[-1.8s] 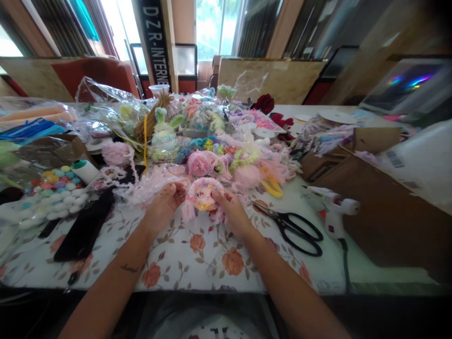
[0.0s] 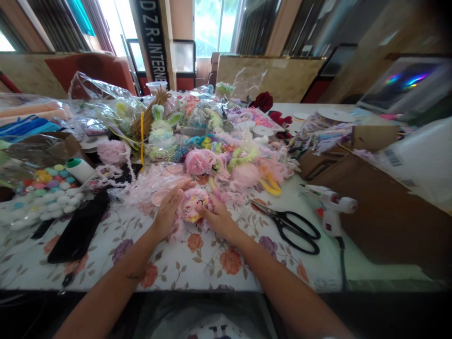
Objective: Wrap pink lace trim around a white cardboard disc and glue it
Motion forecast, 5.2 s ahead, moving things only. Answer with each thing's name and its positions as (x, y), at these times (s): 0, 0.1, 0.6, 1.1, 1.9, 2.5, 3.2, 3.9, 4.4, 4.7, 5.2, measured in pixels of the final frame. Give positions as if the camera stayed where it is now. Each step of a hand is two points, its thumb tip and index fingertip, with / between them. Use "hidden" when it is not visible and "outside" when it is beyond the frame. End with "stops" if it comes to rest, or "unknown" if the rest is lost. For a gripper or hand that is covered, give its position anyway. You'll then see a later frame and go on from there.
pink yarn-haired doll head with white disc back: (194, 204) (195, 206) (192, 207) (192, 213) (196, 199) (197, 199) (193, 200) (193, 198) (199, 200) (202, 200) (191, 193)
left hand: (183, 189)/(192, 182) (187, 192)/(196, 186) (180, 186)/(194, 188) (189, 193)/(200, 195) (194, 199)/(190, 184) (197, 198)/(189, 185) (186, 198)/(189, 189) (187, 195)/(188, 188) (201, 196)/(206, 190) (211, 198)/(218, 192) (215, 201)/(222, 200)
right hand: (195, 204)/(196, 200) (194, 205)/(195, 202) (195, 205)/(196, 203) (193, 208)/(191, 198) (199, 202)/(204, 195) (222, 190)/(222, 185) (226, 188)/(226, 183) unknown

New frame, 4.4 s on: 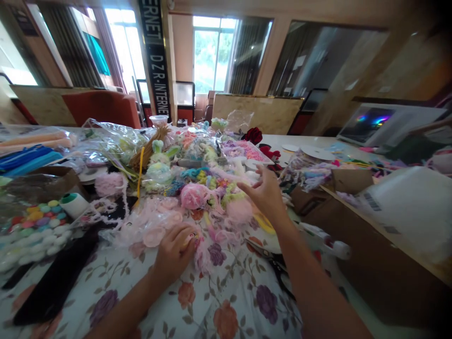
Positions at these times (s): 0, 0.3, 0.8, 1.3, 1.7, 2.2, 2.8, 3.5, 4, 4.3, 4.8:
pink yarn-haired doll head with white disc back: (191, 241) (194, 243) (185, 233) (185, 232) (182, 233) (181, 234) (193, 235) (187, 237) stops
pink lace trim: hidden hidden hidden hidden hidden hidden (239, 164) (219, 203) (215, 192) (197, 187) (195, 168)
purple lace trim: hidden hidden hidden hidden (225, 169) (246, 148) (210, 188) stops
left hand: (193, 237)/(198, 230) (203, 239)/(210, 234) (207, 243)/(214, 242) (204, 239)/(212, 237) (202, 238)/(210, 238) (202, 237)/(209, 239) (196, 229)/(202, 226) (199, 162)/(200, 154) (156, 159)/(156, 149) (125, 158)/(129, 153) (96, 152)/(107, 143)
right hand: (236, 181)/(253, 165) (235, 166)/(236, 172) (146, 180)/(149, 188) (142, 195)/(147, 193) (217, 167)/(220, 164) (263, 128)/(260, 132) (251, 156)/(255, 158) (231, 225)/(229, 231) (255, 207)/(253, 202) (260, 204)/(260, 197) (263, 170)/(266, 163)

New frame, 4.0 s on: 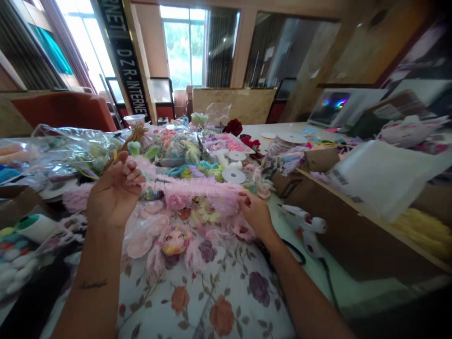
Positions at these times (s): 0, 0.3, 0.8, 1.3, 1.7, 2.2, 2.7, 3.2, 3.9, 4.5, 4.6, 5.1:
pink lace trim: (198, 191) (178, 189) (173, 168) (198, 196) (193, 193) (192, 191) (198, 193) (232, 180) (231, 183) (188, 190) (183, 191) (190, 178)
left hand: (124, 164)/(122, 154) (87, 169)/(89, 162) (45, 166)/(58, 154) (175, 181)/(190, 176) (139, 176)/(148, 168) (109, 177)/(115, 167) (135, 173)/(142, 169) (188, 160)/(190, 145) (238, 210)/(245, 202) (123, 163)/(119, 159) (111, 167)/(105, 160) (140, 146)/(137, 135)
right hand: (240, 199)/(238, 195) (244, 195)/(244, 188) (243, 162)/(245, 155) (195, 199)/(199, 208) (228, 205)/(238, 216) (257, 199)/(259, 207) (258, 168)/(258, 175) (256, 163)/(259, 168) (253, 169)/(256, 169) (247, 173)/(250, 173) (245, 173)/(247, 173) (235, 180)/(236, 181)

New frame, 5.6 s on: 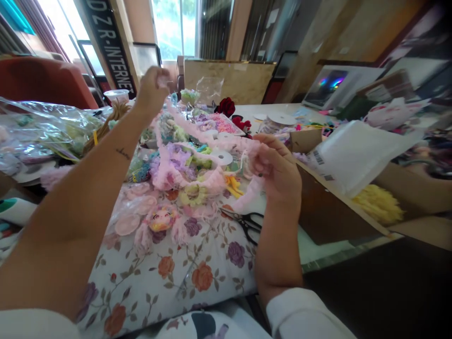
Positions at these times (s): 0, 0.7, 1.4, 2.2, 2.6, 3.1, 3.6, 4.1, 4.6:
pink lace trim: (208, 139) (223, 178) (187, 192) (197, 196) (199, 195) (192, 199) (194, 200) (188, 206) (178, 213)
clear glue stick: (187, 274) (187, 274) (187, 274) (187, 274) (187, 274) (198, 249) (198, 211) hidden hidden
right hand: (259, 146)/(257, 137) (229, 147)/(226, 138) (207, 171)/(203, 170) (206, 228)/(204, 229) (206, 255)/(199, 245) (213, 247)/(208, 247) (215, 217)/(208, 214) (202, 204)/(200, 204) (200, 222)/(212, 227)

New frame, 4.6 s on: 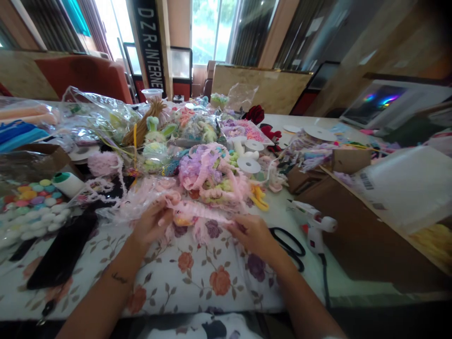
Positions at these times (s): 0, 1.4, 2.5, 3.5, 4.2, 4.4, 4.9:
pink yarn-haired doll head with white disc back: (184, 217) (184, 214) hidden (200, 223) stops
pink lace trim: (206, 213) (237, 198) (237, 197) (238, 201) (237, 203) (237, 202) (234, 205)
left hand: (169, 199)/(172, 200) (188, 209)/(190, 203) unknown
right hand: (226, 226)/(236, 234) (234, 202)/(233, 210) (235, 202)/(231, 208) (220, 216)/(228, 220) (219, 215)/(226, 221) (224, 211)/(223, 220) (226, 219)/(217, 220)

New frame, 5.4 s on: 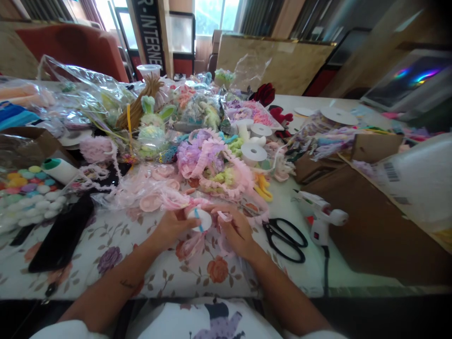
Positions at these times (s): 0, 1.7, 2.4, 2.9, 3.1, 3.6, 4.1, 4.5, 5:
pink yarn-haired doll head with white disc back: (199, 219) (197, 214) (194, 212) (196, 213) (197, 218) (198, 220) (197, 217) (189, 205) (187, 201)
left hand: (202, 222)/(198, 193) (198, 215)/(198, 201) (197, 210)/(198, 203) (197, 215)/(198, 207) (203, 221)/(202, 213) (204, 223)/(202, 213) (199, 219)/(200, 211) (190, 204)/(190, 196) (185, 199)/(184, 189)

